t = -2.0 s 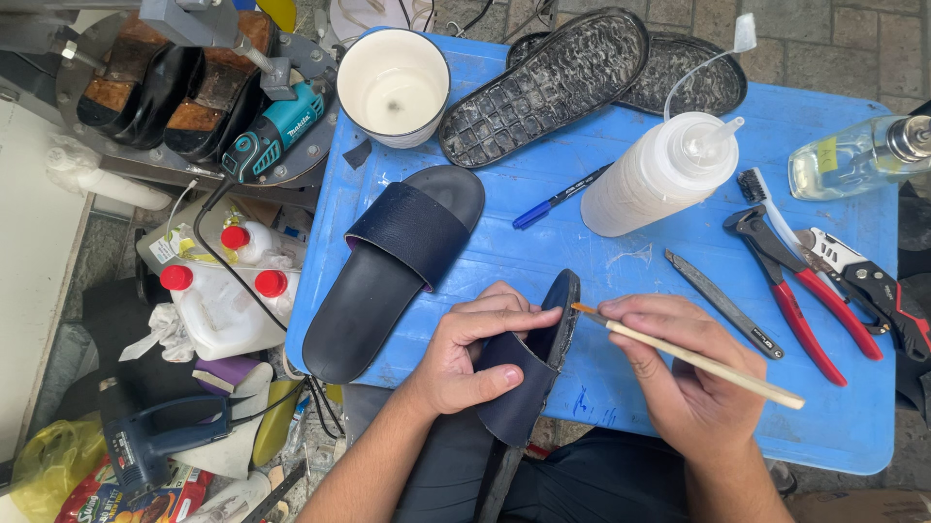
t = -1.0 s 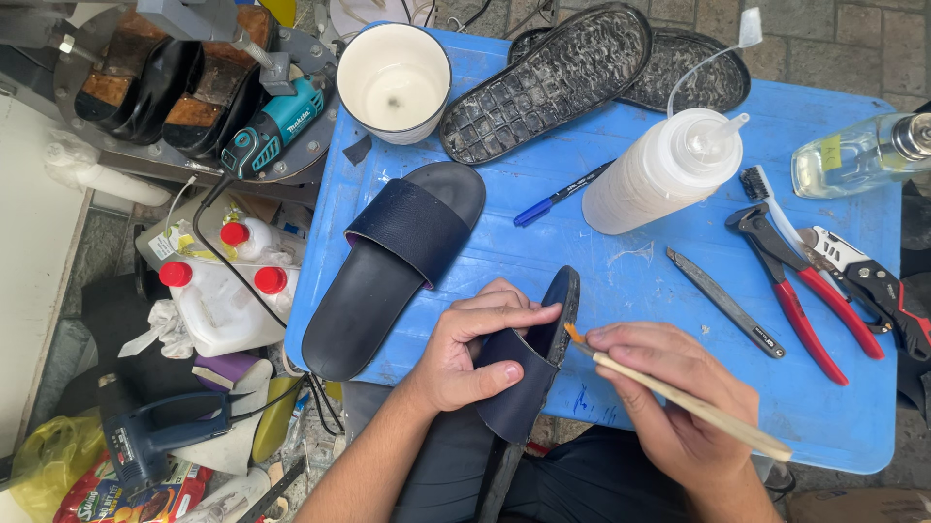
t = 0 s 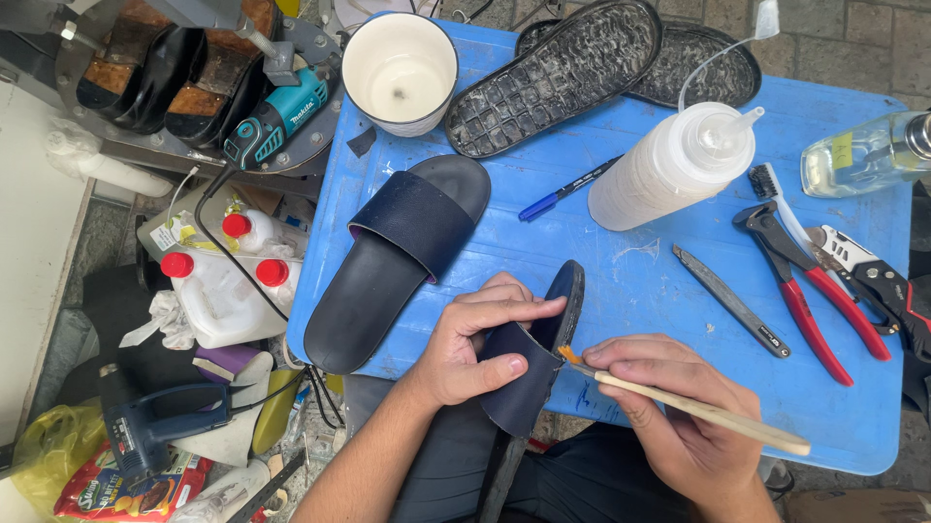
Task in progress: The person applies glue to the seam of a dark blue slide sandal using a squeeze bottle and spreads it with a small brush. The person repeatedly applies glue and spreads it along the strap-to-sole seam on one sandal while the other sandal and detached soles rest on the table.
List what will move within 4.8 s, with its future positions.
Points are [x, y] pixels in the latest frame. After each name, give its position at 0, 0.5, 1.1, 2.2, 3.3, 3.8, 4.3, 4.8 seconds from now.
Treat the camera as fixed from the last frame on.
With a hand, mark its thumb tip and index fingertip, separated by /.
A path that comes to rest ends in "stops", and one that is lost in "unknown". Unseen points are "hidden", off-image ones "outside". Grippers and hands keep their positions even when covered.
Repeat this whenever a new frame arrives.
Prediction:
small wooden-handled brush: [681, 402] [687, 370] [675, 424] [652, 461] [639, 460] [634, 464] [660, 454] [660, 447]
left hand: [526, 367]/[558, 303] [525, 363]/[557, 296] [527, 358]/[556, 292] [525, 347]/[550, 284] [521, 335]/[544, 279] stops
right hand: [606, 387]/[617, 361] [624, 373]/[637, 351] [605, 394]/[626, 376] [590, 432]/[604, 416] [578, 432]/[594, 414] [574, 436]/[588, 417] [597, 427]/[616, 410] [594, 438]/[607, 417]

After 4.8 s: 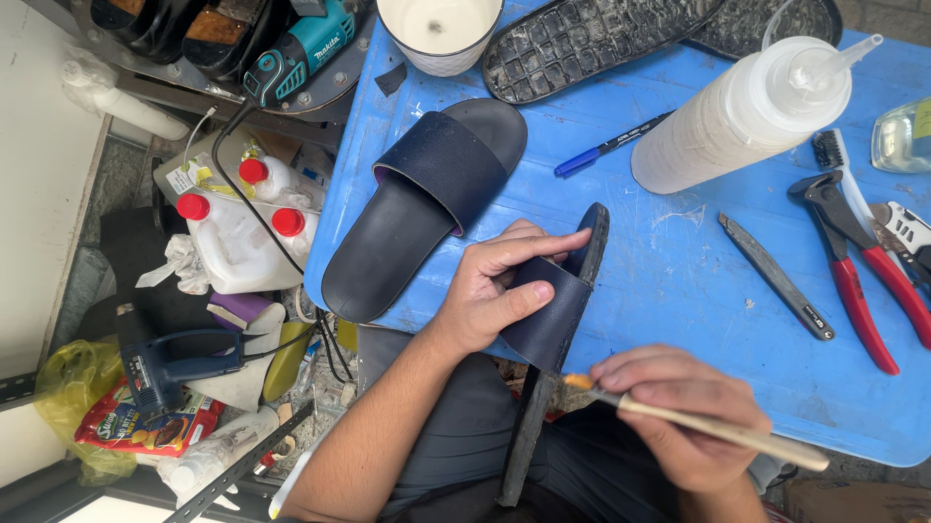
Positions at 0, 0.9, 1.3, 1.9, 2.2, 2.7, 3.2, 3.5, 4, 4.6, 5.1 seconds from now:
small wooden-handled brush: [692, 421] [673, 412] [667, 390] [682, 382] [722, 354] [685, 395] [698, 384] [677, 403] [663, 427] [649, 460] [690, 434]
right hand: [620, 408]/[637, 387] [627, 415]/[624, 387] [614, 390]/[621, 372] [630, 379]/[636, 366] [661, 339]/[677, 327] [624, 354]/[642, 336] [634, 348]/[652, 330] [617, 360]/[634, 345] [605, 387]/[620, 368] [588, 420]/[599, 395] [623, 399]/[639, 380]

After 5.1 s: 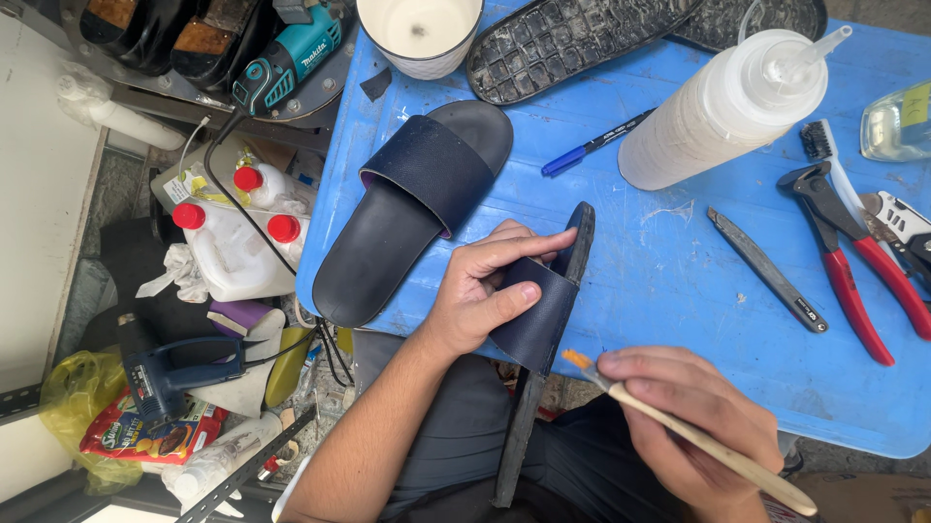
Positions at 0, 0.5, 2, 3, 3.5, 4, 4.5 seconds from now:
dark blue slide sandal: [540, 334] [541, 335] [558, 334] [555, 335] [554, 334] [561, 240] [560, 244]
small wooden-handled brush: [684, 430] [663, 412] [740, 399] [723, 359] [691, 388] [742, 328] [724, 311]
left hand: [538, 294]/[565, 236] [540, 297]/[567, 238] [570, 318]/[539, 287] [566, 319]/[535, 291] [564, 316]/[533, 288] [604, 231]/[570, 164] [537, 266]/[521, 259]
right hand: [617, 396]/[631, 377] [607, 370]/[623, 354] [693, 393]/[696, 373] [668, 346]/[667, 332] [637, 374]/[633, 361] [728, 341]/[727, 319] [719, 319]/[711, 296]

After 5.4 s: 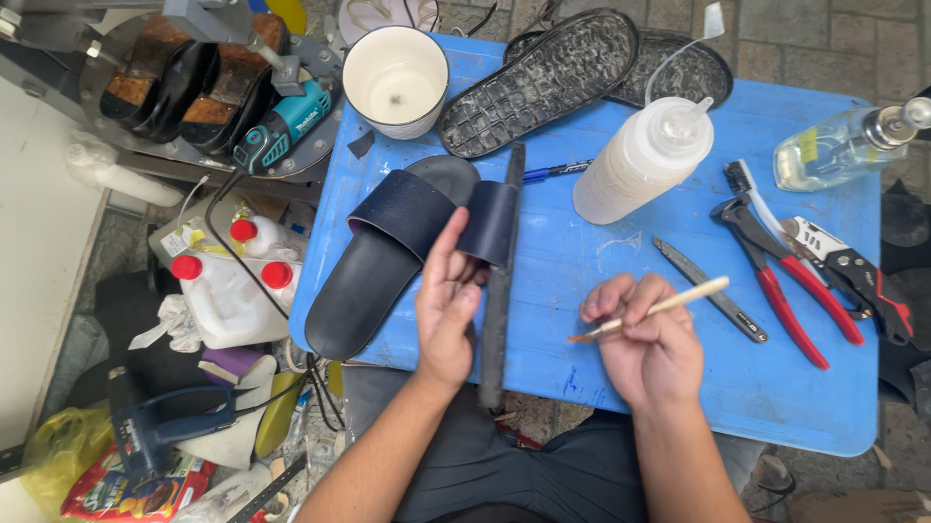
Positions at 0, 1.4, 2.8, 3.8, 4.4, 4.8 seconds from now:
dark blue slide sandal: [496, 261] [507, 249] stops
small wooden-handled brush: [649, 311] [674, 331] [679, 338] [681, 357] [679, 372] [676, 377]
white plastic squeeze bottle: [643, 161] [683, 276] [689, 284] [687, 303] [681, 317] [676, 324]
left hand: [475, 289]/[460, 212] [487, 306]/[489, 218] [450, 289]/[485, 216] stops
right hand: [635, 328]/[634, 321] [681, 307]/[661, 256] [678, 306]/[691, 263] [676, 329]/[699, 282] [669, 344]/[689, 292] [666, 351]/[688, 294]

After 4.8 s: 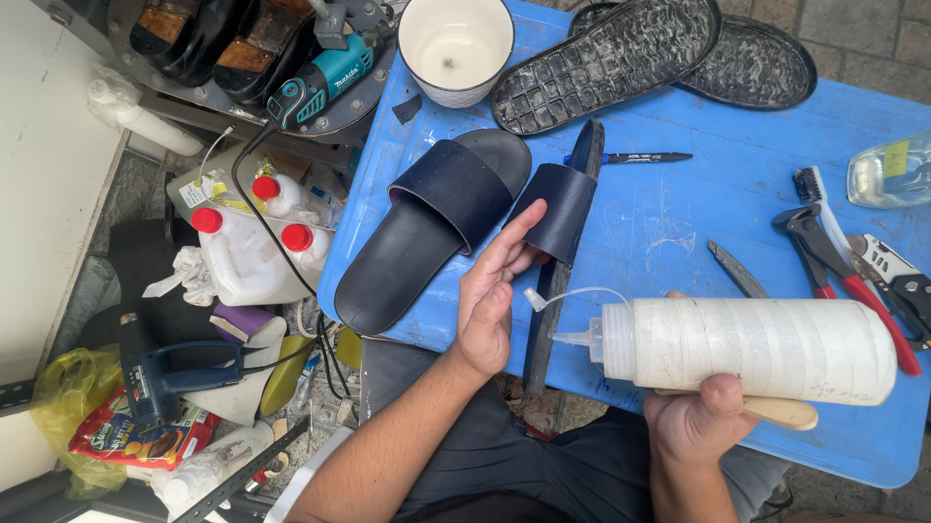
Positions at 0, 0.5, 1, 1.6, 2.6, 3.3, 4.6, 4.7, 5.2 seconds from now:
dark blue slide sandal: [559, 243] [557, 243] [555, 242] [553, 240] [563, 242] [567, 258] [576, 261] stops
small wooden-handled brush: [724, 400] [717, 412] [713, 424] [716, 432] [710, 304] [711, 331] [668, 383] [682, 377] [674, 375]
white plastic squeeze bottle: [740, 347] [730, 358] [722, 371] [726, 382] [779, 211] [774, 226] stops
left hand: [501, 286]/[534, 207] [464, 283]/[531, 209] unknown
right hand: [719, 372]/[744, 312] [710, 384]/[721, 321] [702, 395]/[717, 332] [716, 411]/[728, 341] [830, 253]/[666, 217] [737, 313]/[723, 312] [628, 360]/[694, 369] [640, 356]/[708, 370] [636, 350]/[701, 362]

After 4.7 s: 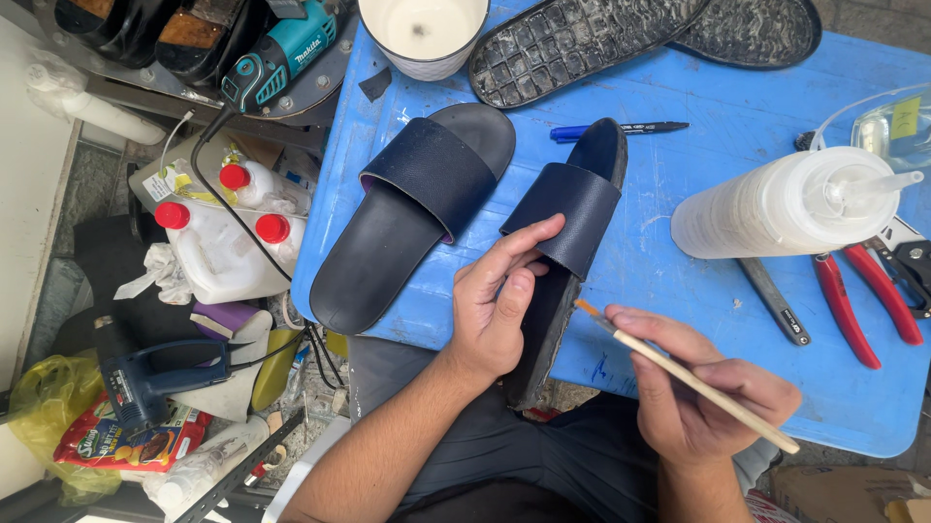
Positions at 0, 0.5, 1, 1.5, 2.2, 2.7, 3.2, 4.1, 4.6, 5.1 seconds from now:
dark blue slide sandal: [564, 254] [563, 251] [563, 252] [563, 254] [563, 253] [563, 254] [563, 252] [562, 252] [595, 214] [611, 210]
small wooden-handled brush: [682, 375] [673, 375] [687, 364] [669, 382] [668, 376] [664, 383] [658, 391] [648, 406] [708, 354] [696, 374]
left hand: [527, 274]/[550, 221] [526, 277]/[548, 221] [526, 283]/[547, 221] [519, 284]/[548, 220] [517, 286]/[549, 221] [516, 286]/[549, 221] [511, 285]/[547, 219] [497, 281]/[545, 209] [515, 214]/[573, 171] [533, 202]/[590, 164]
right hand: [637, 352]/[710, 368] [632, 348]/[703, 362] [638, 344]/[712, 355] [629, 367]/[699, 371] [627, 362]/[693, 367] [624, 374]/[687, 373] [620, 382]/[678, 379] [612, 398]/[669, 394] [664, 346]/[729, 349] [647, 355]/[724, 363]

